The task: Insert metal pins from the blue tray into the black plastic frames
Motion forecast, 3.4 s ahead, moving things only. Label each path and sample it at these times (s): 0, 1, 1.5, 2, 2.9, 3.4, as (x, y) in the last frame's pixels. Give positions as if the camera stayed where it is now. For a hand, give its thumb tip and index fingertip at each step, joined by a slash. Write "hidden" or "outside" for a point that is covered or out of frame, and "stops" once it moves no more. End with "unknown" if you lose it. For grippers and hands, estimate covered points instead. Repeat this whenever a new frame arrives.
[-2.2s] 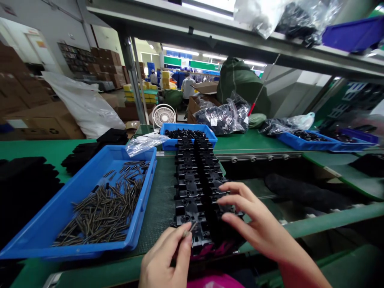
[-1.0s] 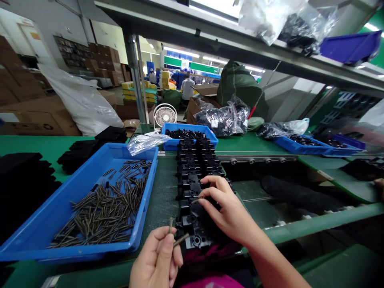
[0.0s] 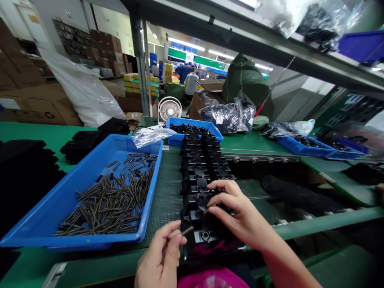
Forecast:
small bunch of metal pins: (182, 234) (188, 233) (188, 237) (187, 240) (193, 236) (190, 231)
left hand: (178, 234)/(178, 224) (142, 229)/(150, 222) (188, 241)/(189, 235) (188, 247)/(192, 237) (184, 245)/(191, 234) (187, 238)/(194, 253)
right hand: (213, 207)/(210, 210) (203, 226)/(201, 235) (203, 225)/(202, 233) (201, 227)/(199, 235) (209, 238)/(208, 244) (211, 232)/(208, 234)

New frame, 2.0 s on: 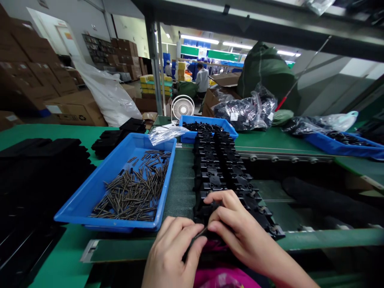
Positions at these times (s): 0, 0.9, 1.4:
small bunch of metal pins: (200, 234) (206, 230) (203, 225)
left hand: (201, 239)/(205, 231) (197, 237)/(204, 228) (200, 231)/(207, 246)
right hand: (214, 222)/(212, 230) (222, 234)/(221, 239) (225, 228)/(221, 230)

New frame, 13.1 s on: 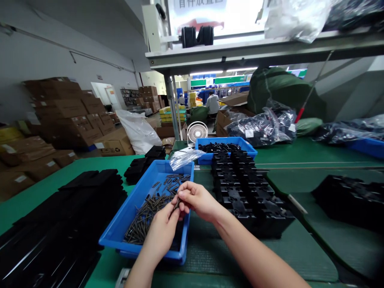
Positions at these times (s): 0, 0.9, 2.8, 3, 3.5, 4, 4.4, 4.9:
handful of metal pins: (176, 205) (195, 208) (269, 254) (270, 257) (258, 251) (262, 255) (249, 244) (245, 244)
left hand: (179, 208)/(184, 201) (201, 206)/(197, 202) (278, 254)/(275, 263) (284, 259)/(277, 264) (267, 249)/(264, 248) (265, 251)/(261, 256) (251, 243)/(248, 240) (245, 245)/(242, 242)
right hand: (179, 193)/(180, 194) (203, 201)/(204, 199) (286, 252)/(284, 252) (285, 254)/(285, 253) (299, 248)/(298, 268) (281, 184)/(274, 186) (271, 191)/(265, 185) (252, 246)/(252, 242)

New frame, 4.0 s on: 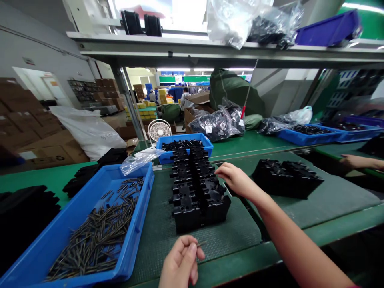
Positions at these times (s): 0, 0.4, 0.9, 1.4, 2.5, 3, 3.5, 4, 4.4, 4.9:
handful of metal pins: (196, 245) (186, 238) (178, 241) (175, 242) (179, 248) (169, 244) (172, 245) (178, 258) (172, 251) (157, 252)
left hand: (196, 241)/(198, 245) (184, 237)/(188, 233) (176, 242)/(179, 238) (172, 247)/(171, 243) (170, 244)/(180, 245) (160, 245)/(172, 250) (174, 248)/(176, 244) (175, 244)/(183, 245) (174, 248)/(179, 241) (163, 247)/(167, 242)
right hand: (220, 174)/(215, 176) (211, 182)/(207, 177) (181, 241)/(184, 236) (175, 247)/(179, 244) (182, 193)/(178, 186) (175, 202)/(172, 197) (174, 231)/(179, 234) (183, 200)/(180, 205) (179, 181)/(178, 182) (163, 237)/(174, 240)

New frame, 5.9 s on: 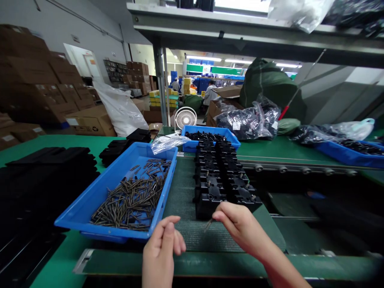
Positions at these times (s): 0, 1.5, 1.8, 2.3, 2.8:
left hand: (173, 221)/(181, 219) (141, 188)/(139, 188) (144, 189)/(142, 185) (145, 187)/(142, 185) (125, 186)/(120, 187)
right hand: (214, 211)/(220, 223) (183, 236)/(185, 246) (184, 238)/(185, 247) (187, 239)/(189, 247) (164, 226)/(164, 228)

